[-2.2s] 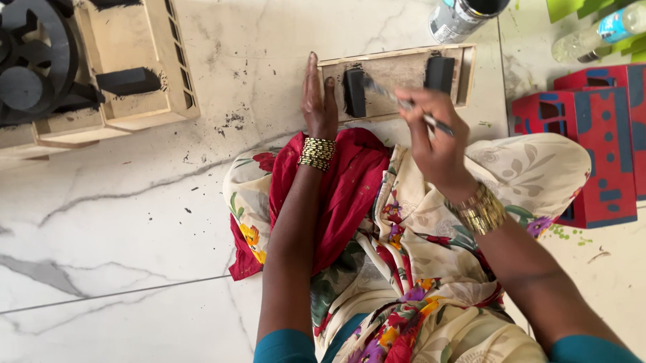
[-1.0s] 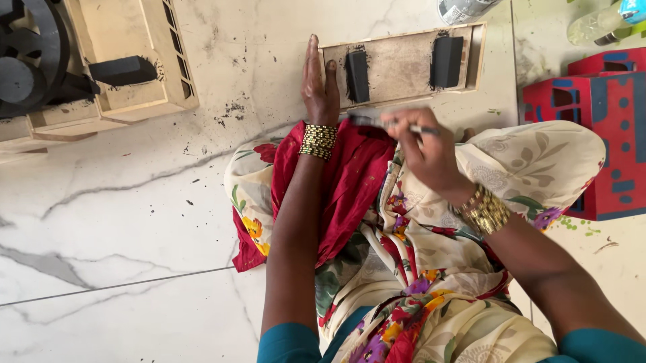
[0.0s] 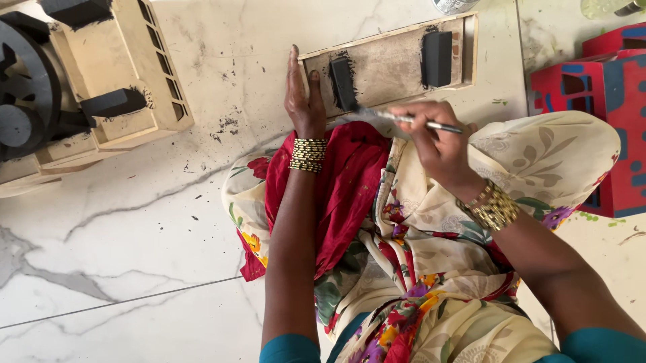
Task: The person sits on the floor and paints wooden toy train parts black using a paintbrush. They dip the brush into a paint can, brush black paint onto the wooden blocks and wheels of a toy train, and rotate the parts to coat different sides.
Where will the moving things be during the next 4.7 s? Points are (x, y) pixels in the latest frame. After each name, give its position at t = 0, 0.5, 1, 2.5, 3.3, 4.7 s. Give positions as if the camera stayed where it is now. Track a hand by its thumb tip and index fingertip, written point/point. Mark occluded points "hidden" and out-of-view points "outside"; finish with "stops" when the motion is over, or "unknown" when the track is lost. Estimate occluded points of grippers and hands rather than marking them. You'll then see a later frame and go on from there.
small wooden toy train carriage with two black blocks: (389, 68) (380, 71) (354, 66) (362, 59) (367, 58) (355, 60)
paintbrush: (412, 120) (407, 102) (486, 44) outside (378, 114) (475, 24)
left hand: (312, 71)/(292, 48) (304, 80)/(286, 58) (285, 70)/(264, 49) (292, 66)/(271, 47) (296, 62)/(274, 43) (377, 42)/(353, 5)
right hand: (410, 118)/(415, 117) (401, 101)/(410, 100) (483, 44)/(491, 48) (444, 2)/(449, 8) (379, 119)/(379, 117) (476, 18)/(490, 17)

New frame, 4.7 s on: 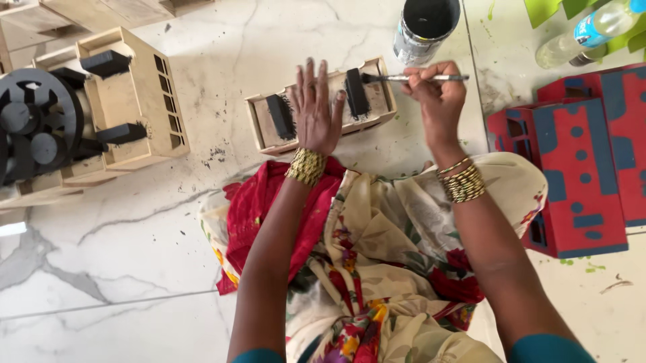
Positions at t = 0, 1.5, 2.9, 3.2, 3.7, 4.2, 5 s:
paintbrush: (414, 78) (392, 76) (409, 101) (382, 119) (386, 127) (410, 98) (398, 75)
left hand: (339, 91)/(317, 62) (325, 97)/(308, 74) (319, 96)/(311, 72) stops
right hand: (414, 73)/(427, 73) (387, 70)/(396, 72) (401, 97)/(409, 100) (378, 119)/(382, 120) (381, 123)/(382, 128) (402, 96)/(408, 99) (395, 67)/(402, 72)

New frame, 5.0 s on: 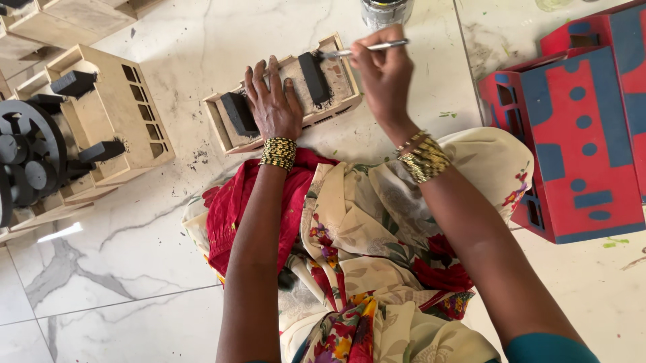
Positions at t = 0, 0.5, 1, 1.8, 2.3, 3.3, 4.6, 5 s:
small wooden toy train carriage with two black blocks: (282, 94) (282, 94) (282, 93) (281, 94) (279, 94) (280, 94) (309, 85) (314, 81)
paintbrush: (361, 49) (365, 61) (360, 74) (350, 69) (354, 60) (352, 67) (357, 79) (292, 87)
left hand: (288, 82)/(273, 58) (286, 82)/(272, 58) (286, 82)/(272, 59) (285, 82)/(272, 57) (283, 83)/(270, 59) (285, 84)/(271, 60) (260, 105)/(234, 88) (264, 101)/(238, 82)
right hand: (356, 41)/(365, 45) (359, 53)/(369, 55) (355, 74)/(355, 80) (345, 67)/(348, 73) (346, 55)/(352, 59) (343, 65)/(350, 68) (354, 78)/(350, 81) (300, 90)/(294, 96)

